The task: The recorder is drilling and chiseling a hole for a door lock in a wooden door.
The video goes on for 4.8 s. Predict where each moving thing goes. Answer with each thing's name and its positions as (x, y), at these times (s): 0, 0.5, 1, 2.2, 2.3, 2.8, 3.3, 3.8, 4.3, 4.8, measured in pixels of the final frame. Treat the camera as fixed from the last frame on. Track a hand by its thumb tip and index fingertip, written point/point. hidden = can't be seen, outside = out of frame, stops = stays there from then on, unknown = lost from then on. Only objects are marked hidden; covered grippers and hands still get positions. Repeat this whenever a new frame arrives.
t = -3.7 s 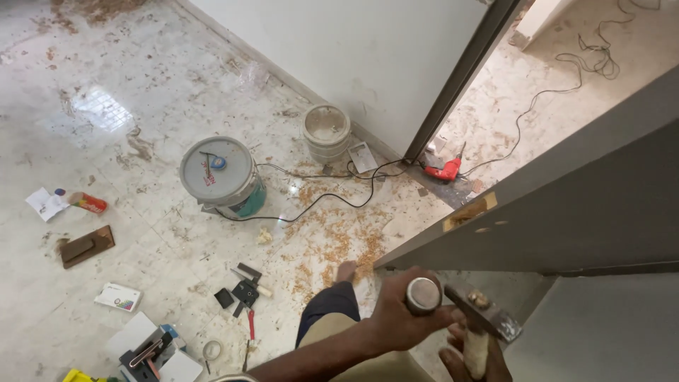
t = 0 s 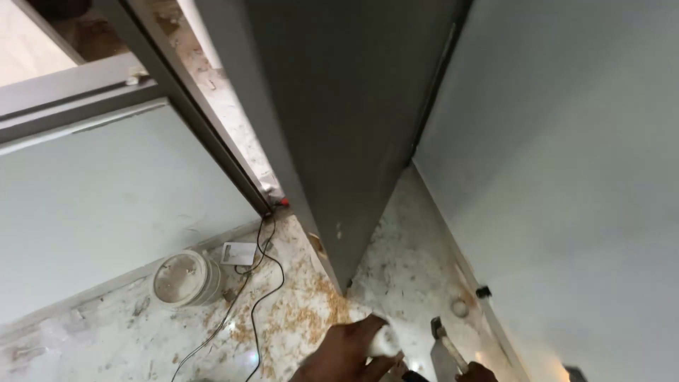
white-handled chisel: (384, 341) (456, 311) (457, 296) (446, 290) (447, 291) (431, 287) (442, 307) (440, 306) (444, 306) (438, 306)
hammer with pale handle: hidden (515, 363) (528, 367) outside (517, 381) (495, 377) outside outside outside outside
left hand: (389, 352)/(387, 318) (509, 363)/(530, 329) (488, 321)/(496, 313) (471, 312)/(481, 301) (469, 315)/(481, 302) (453, 316)/(467, 303) (468, 340)/(475, 324) (457, 336)/(468, 320) stops

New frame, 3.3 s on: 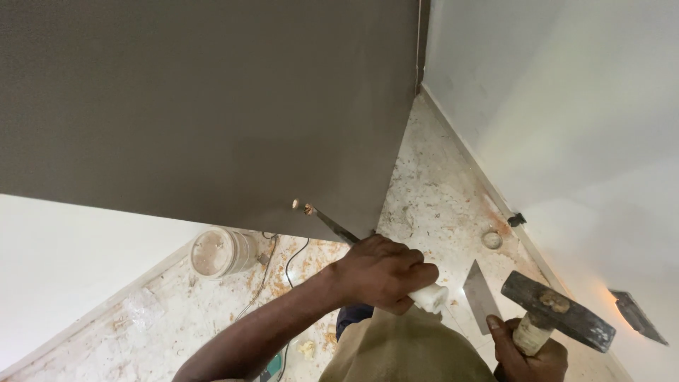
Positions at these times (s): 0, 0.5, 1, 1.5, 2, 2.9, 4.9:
white-handled chisel: (382, 264) (378, 264) (380, 265) (372, 266) (376, 256) (362, 253) (358, 297)
hammer with pale handle: (541, 320) (520, 322) (519, 324) (470, 337) (499, 356) (453, 308) outside
gray-brown wooden door: (228, 117) (228, 117) (228, 117) (228, 117) (228, 117) (228, 117) (405, 144)
left hand: (412, 295)/(417, 278) (399, 293)/(408, 277) (399, 296)/(406, 278) (394, 294)/(400, 278) (396, 278)/(402, 266) (392, 279)/(403, 270) (359, 326)/(383, 307)
right hand: (495, 323)/(502, 337) (487, 323)/(499, 312) (487, 326)/(498, 326) (485, 336)/(495, 331) (501, 329)/(496, 320) (478, 324)/(482, 320) outside

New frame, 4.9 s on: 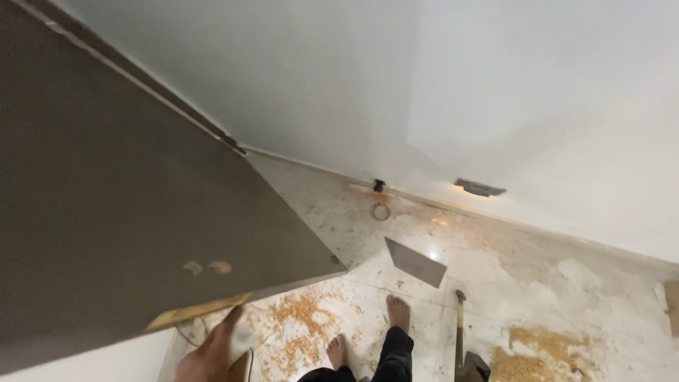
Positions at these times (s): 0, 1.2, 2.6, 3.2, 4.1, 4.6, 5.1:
white-handled chisel: (240, 337) (242, 255) (197, 341) (228, 324) (225, 314) (229, 308) (236, 326)
hammer with pale handle: (460, 327) outside stops
gray-brown wooden door: (127, 196) outside stops
left hand: (264, 359)/(269, 324) (201, 279)/(200, 269) outside (220, 282)/(244, 275) (207, 269)/(230, 280) (219, 270)/(245, 278) (223, 282)/(246, 291)
right hand: (434, 338)/(435, 340) (198, 261)/(198, 241) (171, 368)/(188, 346) (183, 378)/(204, 355) (177, 368)/(193, 336) (178, 373)/(195, 327) (179, 367)/(194, 341)

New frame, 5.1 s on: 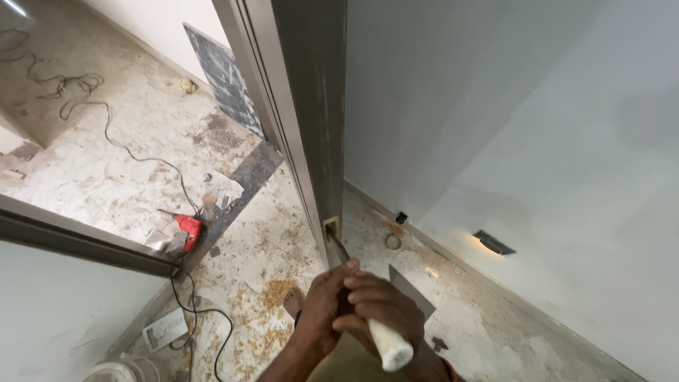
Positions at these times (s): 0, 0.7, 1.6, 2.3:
white-handled chisel: (367, 301) (370, 295) (373, 283) (358, 264)
left hand: (348, 261)/(358, 276) (344, 259)/(357, 269) (351, 244)/(359, 266) (341, 233)/(355, 244)
right hand: (332, 316)/(352, 300) (328, 311)/(348, 297) (334, 288)/(345, 282) (326, 273)/(335, 270)

